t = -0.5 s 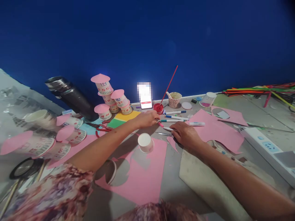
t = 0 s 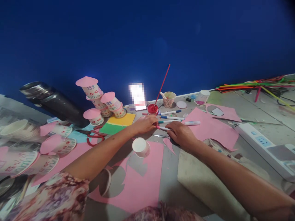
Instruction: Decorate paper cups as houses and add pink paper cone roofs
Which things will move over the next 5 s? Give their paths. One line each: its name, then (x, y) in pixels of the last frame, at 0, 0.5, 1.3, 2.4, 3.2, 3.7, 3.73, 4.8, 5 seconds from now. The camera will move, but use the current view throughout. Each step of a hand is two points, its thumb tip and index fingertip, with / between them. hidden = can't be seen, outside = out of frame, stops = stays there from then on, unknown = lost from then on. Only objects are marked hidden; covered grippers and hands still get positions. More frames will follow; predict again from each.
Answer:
white marker with pink tip: (170, 130) (170, 131) (170, 129) (183, 124) (177, 130) (174, 147) (174, 147) (167, 139) (168, 139)
pink marker cap: (158, 127) (157, 128) (158, 127) (169, 121) (164, 128) (161, 147) (161, 148) (149, 140) (149, 140)
left hand: (157, 127)/(157, 128) (158, 130)/(156, 126) (160, 128)/(157, 128) (130, 120)/(131, 114) (141, 151)/(135, 130) (162, 150)/(157, 152) (161, 150)/(155, 154) (152, 140)/(141, 149) (153, 139)/(142, 149)
right hand: (168, 130)/(165, 129) (168, 130)/(165, 130) (169, 129)/(165, 128) (178, 124)/(175, 124) (172, 130)/(171, 131) (170, 147)/(168, 147) (170, 147)/(168, 147) (166, 140)/(160, 139) (170, 138)/(164, 136)

